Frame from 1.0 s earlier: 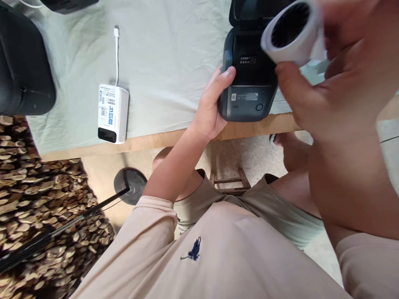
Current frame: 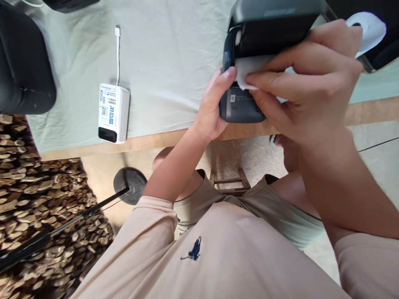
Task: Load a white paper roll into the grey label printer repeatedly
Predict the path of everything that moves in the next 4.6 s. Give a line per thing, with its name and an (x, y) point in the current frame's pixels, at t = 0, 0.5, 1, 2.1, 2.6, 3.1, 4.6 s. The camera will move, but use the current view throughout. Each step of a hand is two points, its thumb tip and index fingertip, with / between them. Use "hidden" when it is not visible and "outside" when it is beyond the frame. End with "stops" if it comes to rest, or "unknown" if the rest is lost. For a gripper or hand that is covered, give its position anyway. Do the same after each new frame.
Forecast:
grey label printer: (252, 71) (258, 61) (260, 70) (252, 68) (262, 73) (266, 75) (247, 67)
white paper roll with wide black core: (252, 71) (256, 78) (255, 102) (245, 102) (252, 106) (265, 79) (310, 34)
left hand: (232, 69)/(250, 66) (247, 92)/(247, 71) (245, 102)/(235, 59) (219, 78)/(229, 84) (227, 67)/(254, 64) (242, 77)/(254, 72) (222, 67)/(250, 63)
right hand: (255, 105)/(246, 83) (299, 72)/(294, 47) (277, 75)/(304, 12) (269, 95)/(298, 8) (272, 105)/(309, 5) outside (286, 65)/(317, 20)

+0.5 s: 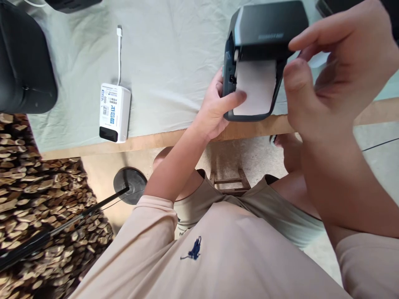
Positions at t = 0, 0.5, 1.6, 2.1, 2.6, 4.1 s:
grey label printer: (259, 62) (260, 71) (253, 69) (262, 74) (267, 76) (248, 68)
white paper roll with wide black core: (256, 79) (255, 103) (246, 103) (252, 107) (265, 80) (310, 36)
left hand: (248, 92)/(248, 72) (246, 102)/(236, 60) (220, 78)/(230, 85) (228, 68)/(254, 65) (243, 77)/(254, 73) (223, 67)/(250, 64)
right hand: (298, 73)/(293, 48) (278, 76)/(304, 14) (269, 95)/(298, 11) (272, 105)/(308, 7) outside/(352, 0) (286, 66)/(317, 22)

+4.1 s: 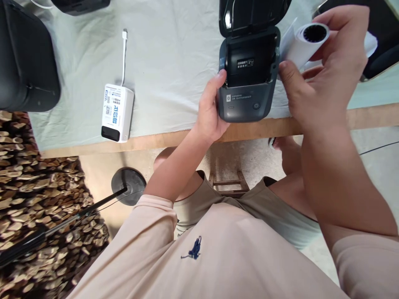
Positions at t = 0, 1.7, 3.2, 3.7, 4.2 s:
grey label printer: (248, 73) (252, 76) (259, 74) (257, 69) (251, 79)
white paper roll with wide black core: (305, 46) hidden (293, 73) (293, 73) hidden
white paper roll with narrow core: (370, 44) hidden (259, 84) (253, 90) (243, 114)
left hand: (225, 72)/(251, 69) (232, 76)/(249, 74) (251, 102)/(247, 71) (247, 100)/(247, 76) (236, 83)/(250, 79)

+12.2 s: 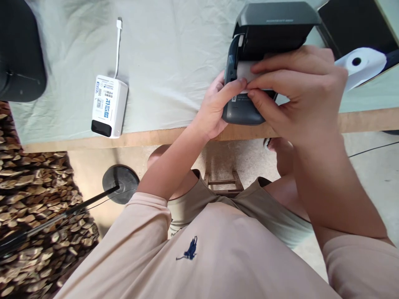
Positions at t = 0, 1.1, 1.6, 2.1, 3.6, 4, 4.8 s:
grey label printer: (257, 65) (264, 80) (261, 65) (260, 73) (259, 80) (267, 80) (262, 77)
white paper roll with wide black core: (251, 73) (264, 86) (259, 82) (257, 100) (245, 108) (268, 82) (280, 77)
left hand: (243, 79)/(251, 78) (248, 108)/(248, 67) (248, 104)/(246, 65) (248, 104)/(243, 61) (225, 70)/(249, 76) (248, 73)/(269, 75) (251, 77)/(267, 71)
right hand: (260, 99)/(249, 88) (319, 52)/outside (295, 69)/(302, 27) unknown

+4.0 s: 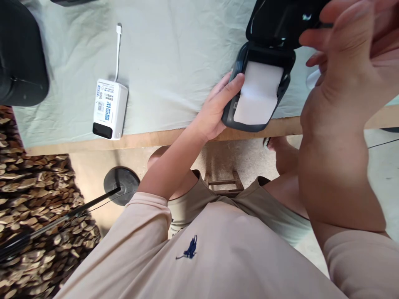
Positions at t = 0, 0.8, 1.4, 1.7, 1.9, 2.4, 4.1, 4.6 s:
grey label printer: (261, 81) (256, 79) (244, 70) (242, 68) (243, 69) (243, 69) (255, 77) (257, 83)
white paper roll with wide black core: (262, 83) (273, 79) (295, 60) (305, 51) (289, 65) (291, 65) (292, 78) hidden
white paper roll with narrow core: (359, 65) (359, 65) (359, 65) (359, 65) (359, 65) (359, 65) (360, 19) (275, 71)
left hand: (242, 76)/(263, 77) (245, 79)/(261, 73) (219, 66)/(251, 67) (217, 66)/(248, 68) (217, 65)/(251, 67) (218, 65)/(250, 66) (235, 71)/(258, 69) (244, 82)/(257, 68)
right hand: (360, 8)/outside (276, 88)/(279, 52) unknown

